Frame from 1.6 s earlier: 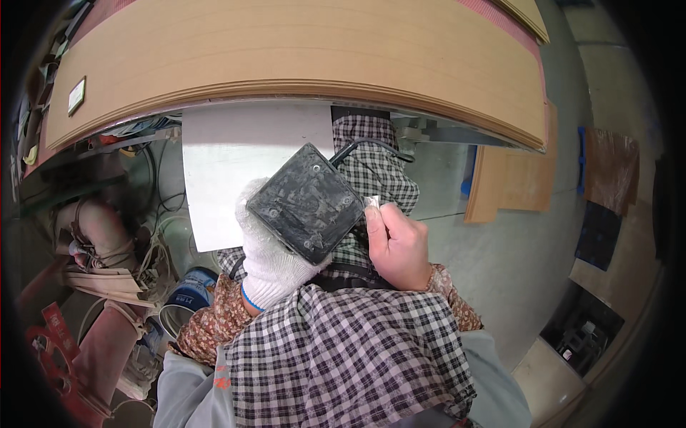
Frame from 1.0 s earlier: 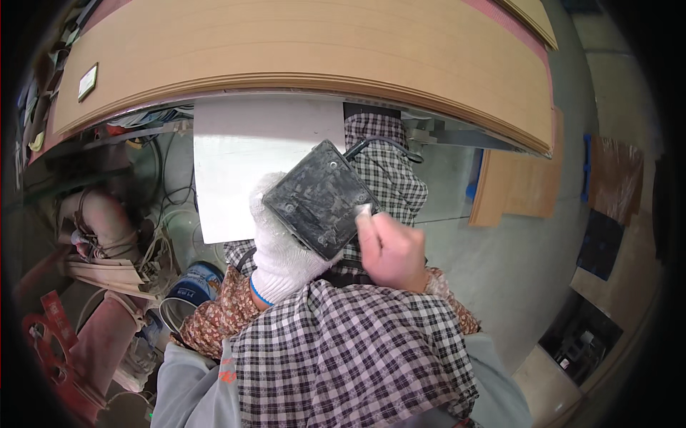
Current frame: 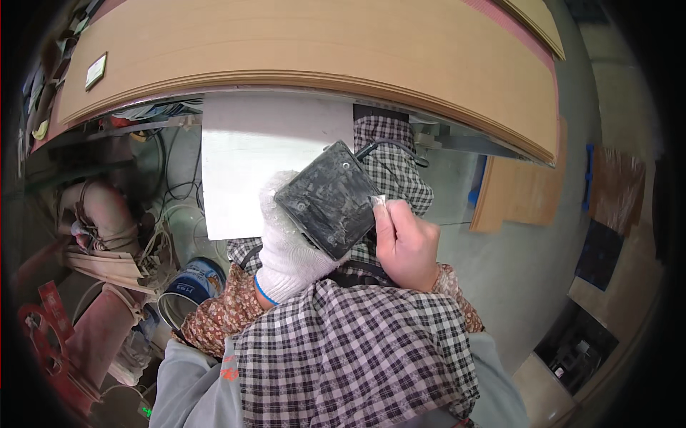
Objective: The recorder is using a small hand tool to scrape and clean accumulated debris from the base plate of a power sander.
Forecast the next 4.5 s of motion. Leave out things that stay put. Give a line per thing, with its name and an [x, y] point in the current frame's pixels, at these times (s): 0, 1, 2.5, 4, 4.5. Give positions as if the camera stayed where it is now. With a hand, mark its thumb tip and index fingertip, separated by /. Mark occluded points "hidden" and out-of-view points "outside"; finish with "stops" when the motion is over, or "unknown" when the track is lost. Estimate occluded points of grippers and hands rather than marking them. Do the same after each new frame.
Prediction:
small metal scraper blade: [378, 201] [359, 214] [360, 237] [359, 234] [363, 231]
left hand: [352, 234]/[305, 178] [352, 232]/[300, 175] [355, 231]/[298, 181] [340, 220]/[331, 183] [316, 209]/[327, 180]
right hand: [372, 208]/[377, 220] [353, 224]/[361, 233] [355, 240]/[367, 253] [355, 237]/[367, 255] [360, 232]/[370, 252]

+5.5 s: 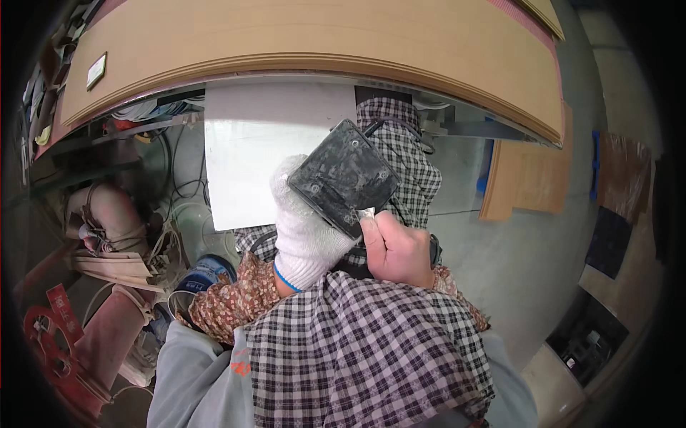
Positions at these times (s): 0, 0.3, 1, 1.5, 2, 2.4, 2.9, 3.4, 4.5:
green power sander with black square base: [343, 179] [345, 179] [344, 174] [346, 174] [345, 174] [344, 175] [325, 169] [273, 175] [319, 187]
small metal scraper blade: [367, 214] [361, 218] [376, 212] [376, 200] [375, 206] [406, 200] [414, 194] [484, 181] [502, 208]
left hand: [357, 199]/[324, 158] [349, 197]/[327, 160] [364, 210]/[318, 162] [367, 211]/[324, 161] [316, 175]/[334, 156] [355, 205]/[326, 164] [339, 214]/[286, 141] [271, 227]/[250, 148] [308, 226]/[301, 138]
right hand: [362, 217]/[376, 237] [355, 224]/[373, 241] [353, 229]/[374, 216] [362, 207]/[376, 206] [350, 216]/[367, 206] [382, 200]/[391, 196] [405, 197]/[402, 192] [476, 174]/[474, 177] [525, 178]/[519, 182]

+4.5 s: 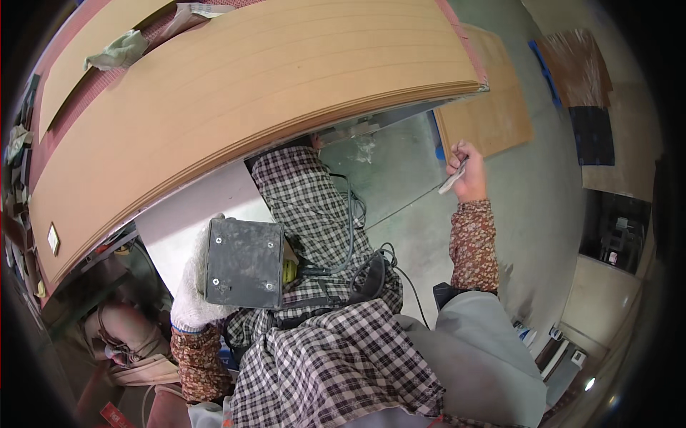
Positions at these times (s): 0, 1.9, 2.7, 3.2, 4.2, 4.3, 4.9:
green power sander with black square base: [245, 263] [255, 265] [251, 242] [247, 250] [261, 245] stops
small metal scraper blade: [452, 179] [386, 21] [286, 191] [309, 195] [310, 245] [312, 247] [304, 267]
left hand: [246, 303]/[217, 226] [257, 308]/[226, 226] [248, 286]/[209, 230] [284, 272]/[205, 247] [292, 271]/[215, 241] [291, 268]/[210, 242] [303, 273]/[218, 241]
right hand: [463, 137]/[459, 144] [392, 31]/[402, 32] [275, 204]/[287, 217] [302, 208]/[316, 216] [306, 258]/[325, 259] [306, 259]/[324, 260] [300, 279]/[323, 282]

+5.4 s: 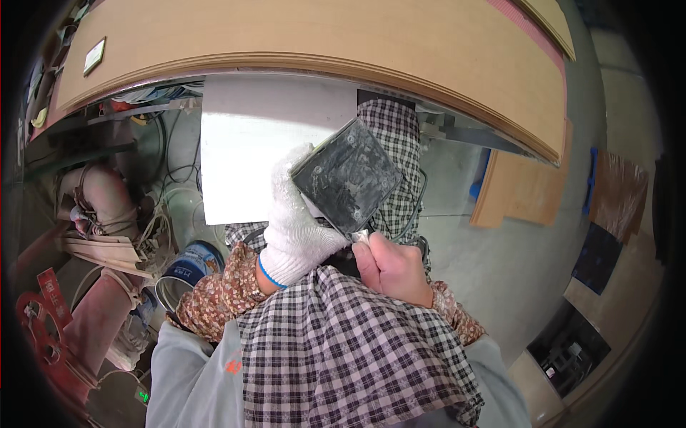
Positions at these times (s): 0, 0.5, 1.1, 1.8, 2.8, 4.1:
small metal scraper blade: [360, 236] [394, 198] [391, 196] [386, 170] hidden hidden
left hand: [370, 228]/[310, 152] [357, 229]/[306, 157] [314, 196]/[319, 164] [359, 226]/[301, 154] [360, 226]/[312, 160] [362, 226]/[313, 160]
right hand: [352, 243]/[370, 256] [390, 205]/[399, 219] [384, 206]/[392, 223] [386, 179]/[389, 168] [346, 203]/[341, 198] [354, 179]/[357, 177]

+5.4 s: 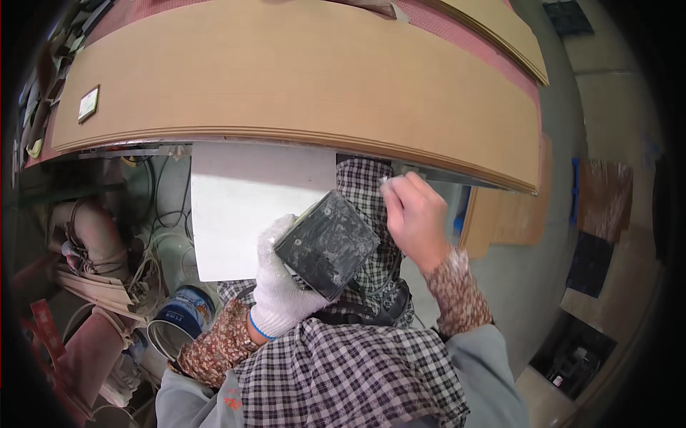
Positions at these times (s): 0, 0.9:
green power sander with black square base: [327, 245] [289, 208]
small metal scraper blade: [385, 181] [343, 208]
left hand: [339, 275]/[292, 214] [296, 272]/[254, 158]
right hand: [384, 191]/[387, 193] [341, 215]/[336, 225]

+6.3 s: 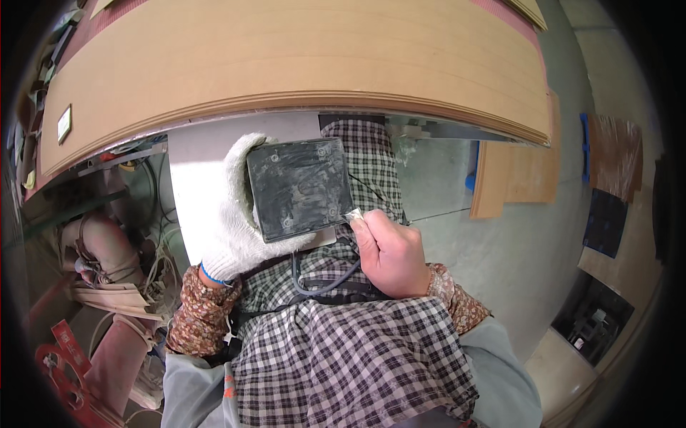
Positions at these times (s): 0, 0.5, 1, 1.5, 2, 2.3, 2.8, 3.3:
green power sander with black square base: [300, 188] [294, 188] [281, 204] [282, 203] stops
small metal scraper blade: [355, 216] [353, 207] [349, 202] [350, 202] [341, 205] [335, 208] [357, 192] [358, 195]
left hand: [315, 239]/[259, 139] [314, 235]/[247, 144] [306, 233]/[236, 176] [302, 243]/[260, 191] unknown
right hand: [350, 221]/[365, 234] [347, 216]/[361, 232] [346, 210]/[356, 222] [345, 209]/[357, 222] [335, 218]/[345, 230] [337, 212]/[345, 224] [356, 199]/[362, 212] [355, 203]/[365, 217]

